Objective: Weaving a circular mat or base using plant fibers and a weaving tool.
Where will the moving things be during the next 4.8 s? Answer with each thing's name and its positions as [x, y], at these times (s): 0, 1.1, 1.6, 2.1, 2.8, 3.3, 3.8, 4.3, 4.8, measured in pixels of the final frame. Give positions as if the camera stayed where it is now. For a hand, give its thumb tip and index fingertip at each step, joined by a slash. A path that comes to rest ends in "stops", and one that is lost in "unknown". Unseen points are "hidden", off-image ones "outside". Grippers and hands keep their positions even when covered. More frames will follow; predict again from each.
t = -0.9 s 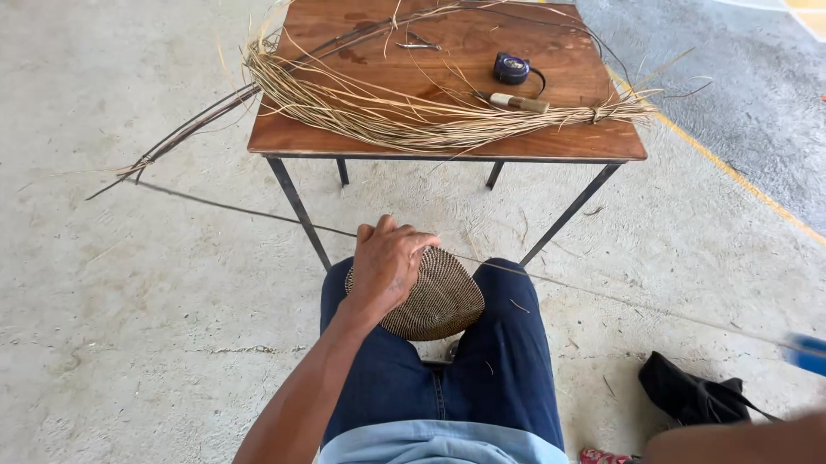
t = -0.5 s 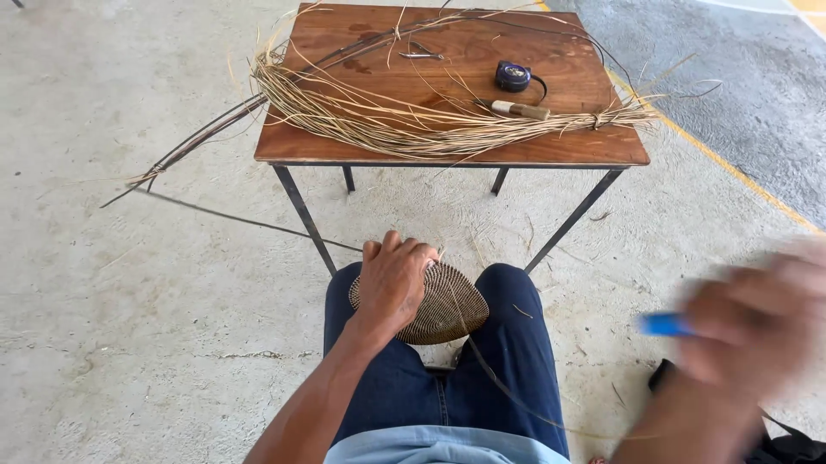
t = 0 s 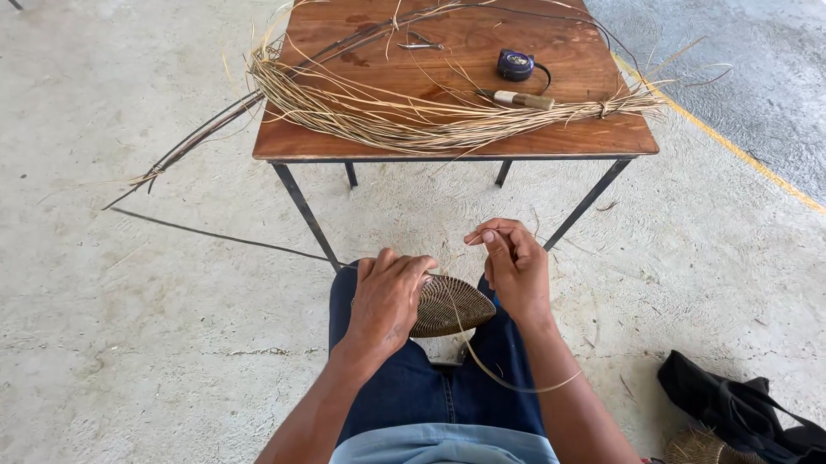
thin pale fiber strand: [516, 389] [531, 365] [530, 290] [453, 264] [433, 224] [597, 304] [501, 401] [514, 379] [540, 376]
long dark fiber rod: [226, 237] [233, 252] [242, 226] [267, 229] [259, 222] [246, 222] [232, 236] [226, 259] [214, 253]
left hand: [428, 282]/[434, 265] [432, 286]/[435, 273] [436, 275]/[445, 264] [443, 279]/[445, 273] [430, 266]/[446, 253] [427, 255]/[442, 250] [424, 270]/[423, 264] [427, 286]/[425, 280] [430, 291]/[426, 284]
right hand: [490, 232]/[481, 232] [448, 263]/[441, 273] [458, 290]/[459, 280] [459, 248]/[459, 247] [437, 275]/[442, 263] outside/[778, 317] [508, 247]/[495, 237] [457, 248]/[452, 249] [445, 266]/[439, 278]

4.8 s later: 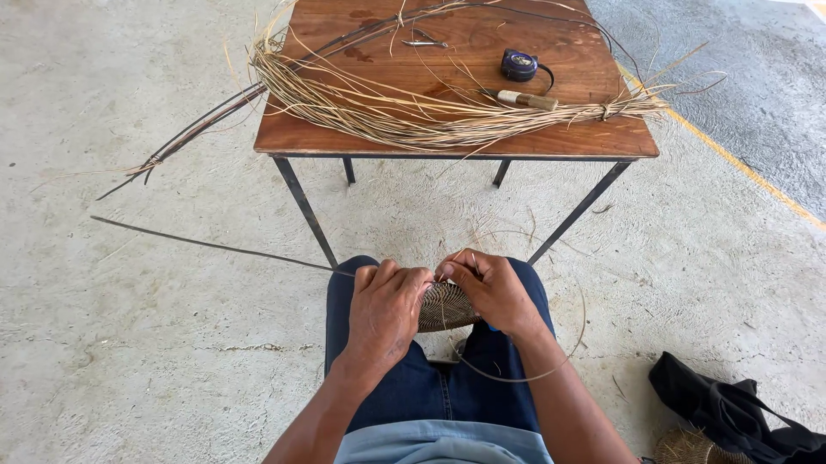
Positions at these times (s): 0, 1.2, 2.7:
thin pale fiber strand: [542, 374] [529, 372] [502, 212]
long dark fiber rod: [217, 246] [235, 246] [265, 217]
left hand: [433, 288]/[429, 281] [443, 282]/[443, 274] [450, 262]/[458, 241]
right hand: [448, 263]/[441, 275] [450, 273]/[448, 279] [458, 272]/[465, 264]

